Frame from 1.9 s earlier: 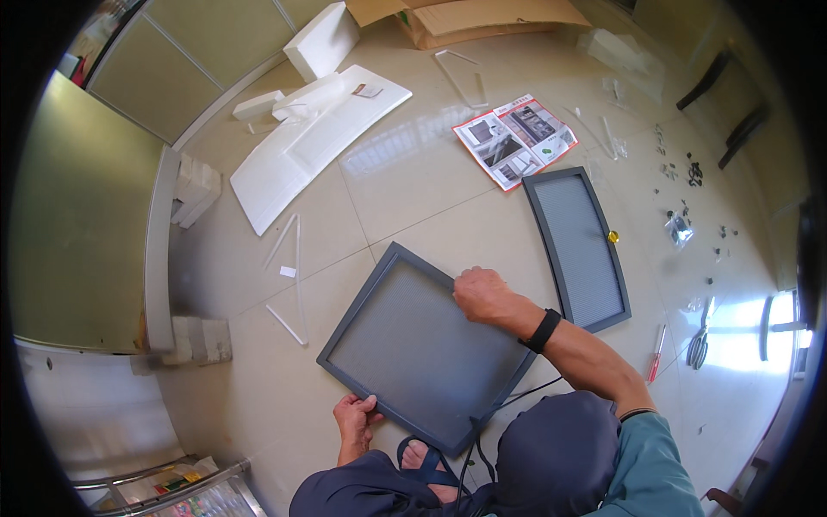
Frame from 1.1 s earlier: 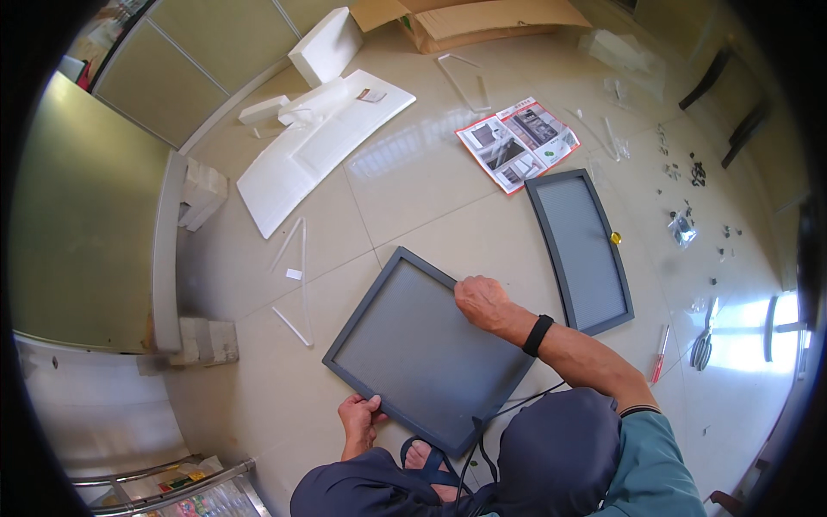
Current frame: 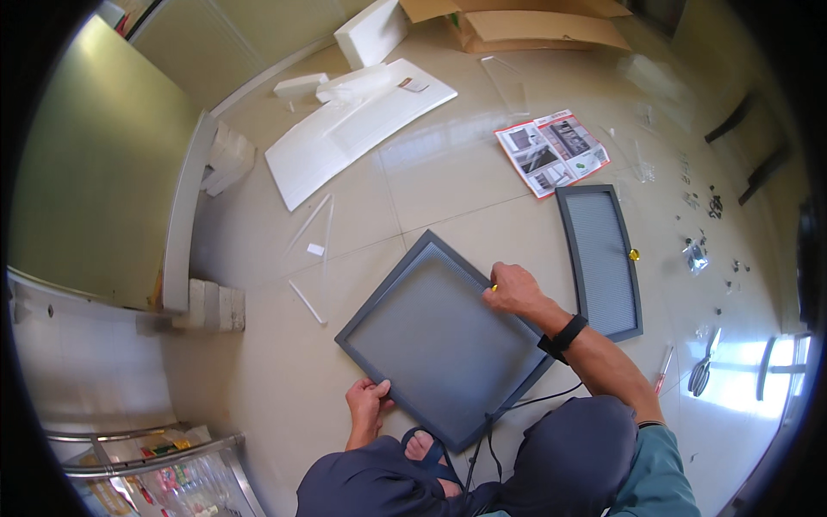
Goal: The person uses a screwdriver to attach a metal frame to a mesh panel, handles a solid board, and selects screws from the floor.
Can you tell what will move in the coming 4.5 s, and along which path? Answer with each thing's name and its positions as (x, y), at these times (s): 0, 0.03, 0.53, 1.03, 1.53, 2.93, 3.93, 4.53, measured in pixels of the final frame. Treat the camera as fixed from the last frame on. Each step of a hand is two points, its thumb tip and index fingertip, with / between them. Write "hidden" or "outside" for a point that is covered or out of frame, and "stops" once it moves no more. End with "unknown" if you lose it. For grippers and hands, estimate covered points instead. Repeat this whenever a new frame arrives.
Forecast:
large gray-framed ribbed mesh panel: (443, 339) (443, 338) (442, 338) (438, 339) (438, 338) (397, 291) (434, 302) (446, 312)
left hand: (384, 383)/(380, 384) (385, 384)/(381, 384) (390, 383)/(386, 383) (389, 385)/(386, 382) (389, 384)/(386, 381) (269, 289)/(330, 283) (350, 329)/(363, 319) (379, 353)/(380, 345)
right hand: (488, 291)/(496, 286) (488, 289)/(495, 285) (492, 288)/(497, 282) (489, 285)/(492, 278) (488, 286)/(489, 275) (454, 309)/(440, 299) (478, 364)/(468, 356) (479, 373)/(462, 361)

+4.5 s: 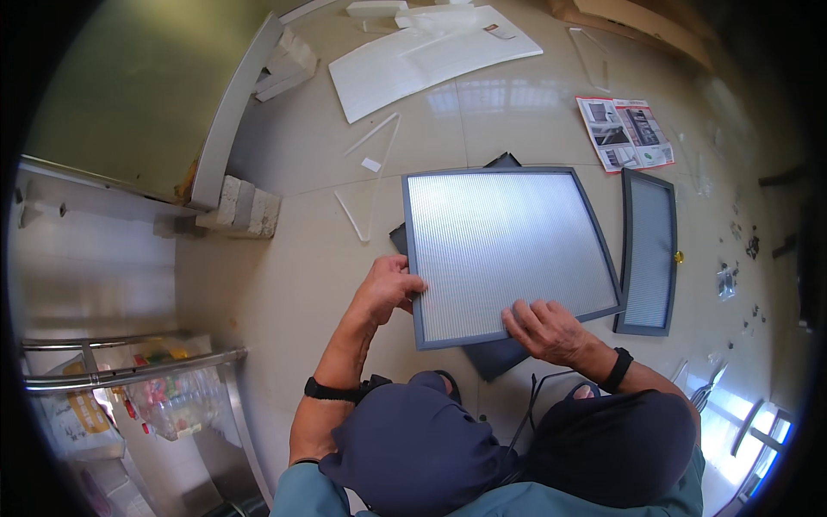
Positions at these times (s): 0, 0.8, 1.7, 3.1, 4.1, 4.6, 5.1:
large gray-framed ribbed mesh panel: (505, 255) (513, 262) (522, 275) (521, 252) (514, 252) (520, 245) (488, 201)
round gold knob: hidden hidden hidden hidden hidden (549, 321) (507, 255)
left hand: (426, 282)/(427, 274) (431, 280)/(433, 277) (433, 236)/(430, 243) (476, 290)/(447, 279) (469, 288)/(446, 277) (445, 254)/(434, 243) (394, 228)/(394, 235)
right hand: (521, 326)/(510, 309) (527, 340)/(514, 322) (540, 346)/(526, 331) (535, 348)/(531, 320) (567, 343)/(560, 339) (588, 302)/(568, 301) (605, 239)/(579, 244)

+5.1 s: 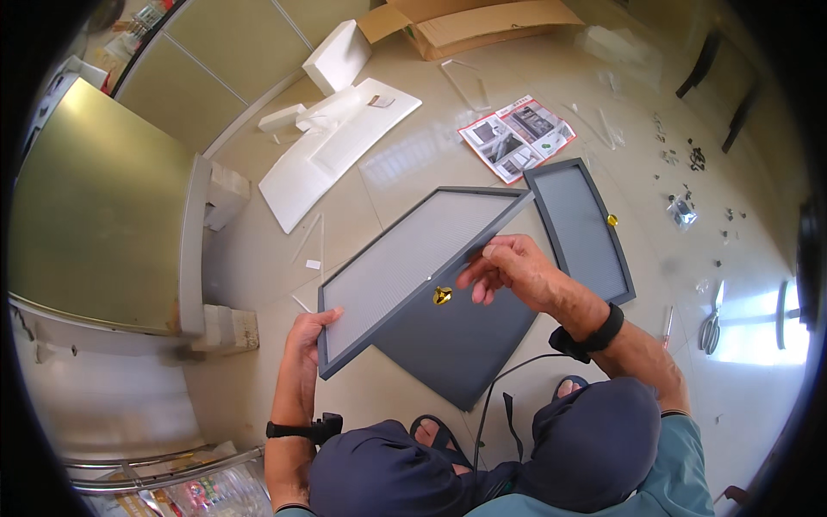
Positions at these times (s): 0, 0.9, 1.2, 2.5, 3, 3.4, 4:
large gray-framed ribbed mesh panel: (407, 258) (498, 167) (548, 191) (563, 220) (566, 223) (565, 223) (569, 230)
left hand: (337, 309)/(342, 315) (406, 219)/(384, 188) (477, 190)/(467, 170) (515, 230)/(501, 216) (524, 241)/(506, 224) (523, 241)/(505, 225) (523, 249)/(507, 233)
right hand: (488, 251)/(471, 266) (573, 255)/(550, 272) (607, 269)/(589, 286) (668, 166)/(666, 165) (660, 162)/(661, 164) (660, 162)/(660, 161) (681, 170)/(681, 171)

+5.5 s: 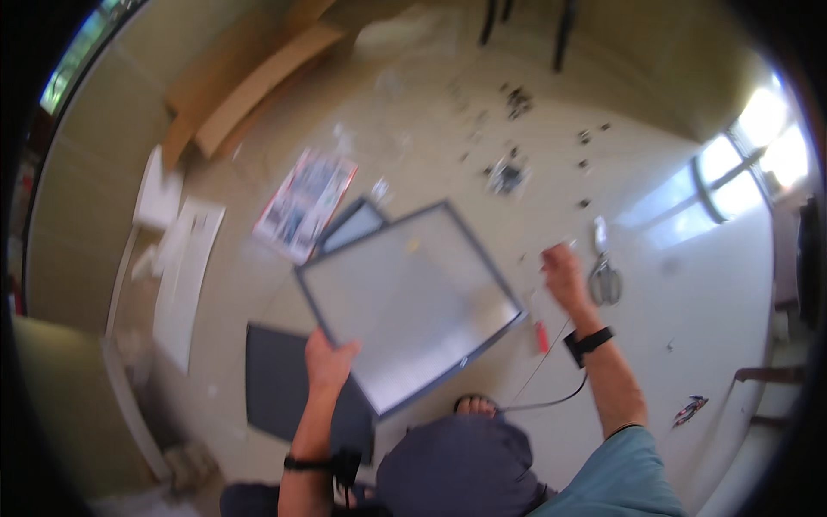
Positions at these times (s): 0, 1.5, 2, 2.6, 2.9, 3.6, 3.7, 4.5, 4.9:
large gray-framed ribbed mesh panel: (408, 304) (414, 279) (396, 294) (394, 288) (397, 283) (398, 281) (398, 280) (411, 270) (412, 266)
left hand: (355, 343)/(342, 329) (374, 327)/(350, 311) (367, 317)/(348, 311) (373, 313)/(353, 306) (375, 312)/(356, 304) (381, 310)/(358, 304) (382, 309)/(358, 304) (396, 313)/(371, 296) (396, 311)/(370, 295)
right hand: (544, 264)/(541, 258) (445, 378)/(439, 375) (428, 399)/(420, 394) (433, 389)/(417, 389) (437, 383)/(417, 380) (433, 380)/(424, 378) (434, 379)/(423, 379) (439, 395)/(439, 385) (440, 396)/(440, 390)

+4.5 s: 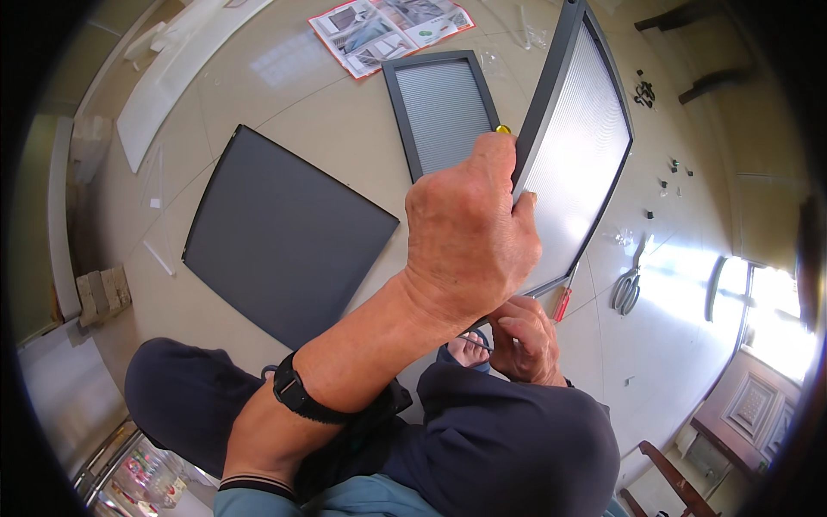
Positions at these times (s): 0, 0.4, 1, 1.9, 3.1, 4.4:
large gray-framed ribbed mesh panel: (572, 162) (576, 159) (545, 162) (528, 178) (528, 179) (540, 175)
red-handled screwdriver: (566, 296) (566, 296) (566, 296) (566, 296) (606, 270) (525, 277)
left hand: (521, 198)/(511, 156) (523, 195)/(512, 154) (501, 184)/(485, 155) (476, 180)/(460, 159) (465, 180)/(448, 153) (472, 186)/(455, 157)
right hand: (485, 324)/(506, 316) (482, 325)/(500, 321) (483, 329)/(497, 318) (495, 330)/(515, 302) (620, 286)/(622, 277) (549, 253)/(538, 266)

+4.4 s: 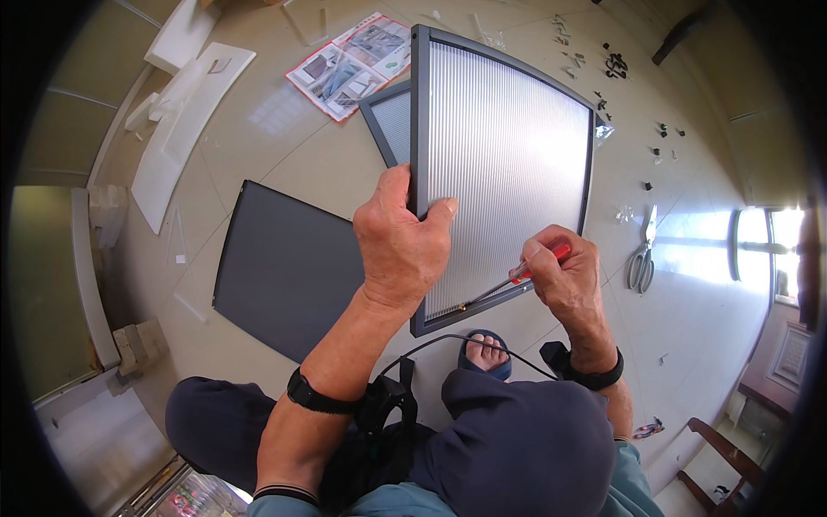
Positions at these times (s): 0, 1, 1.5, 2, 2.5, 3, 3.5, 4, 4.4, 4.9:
large gray-framed ribbed mesh panel: (504, 174) (504, 174) (515, 175) (517, 174) (532, 178) (533, 179) (551, 180) (559, 188) (573, 196) (565, 201)
red-handled screwdriver: (519, 274) (517, 279) (510, 265) (503, 266) (502, 279) (510, 283) (503, 301) (501, 309) (506, 304) (498, 309)
left hand: (443, 200)/(423, 177) (443, 199)/(424, 178) (453, 204)/(432, 179) (457, 204)/(435, 178) (471, 218)/(452, 191) (469, 218)/(451, 194) (481, 226)/(461, 207) (494, 230)/(480, 210) (499, 231)/(489, 214) (500, 233)/(485, 215)
right hand: (529, 246)/(524, 261) (512, 263)/(515, 272) (506, 241)/(514, 243) (508, 254)/(513, 223) (494, 262)/(508, 248) (511, 269)/(527, 266) (511, 306)/(528, 290) (534, 303)/(540, 292) (514, 296)/(538, 304) (532, 320)/(535, 309)

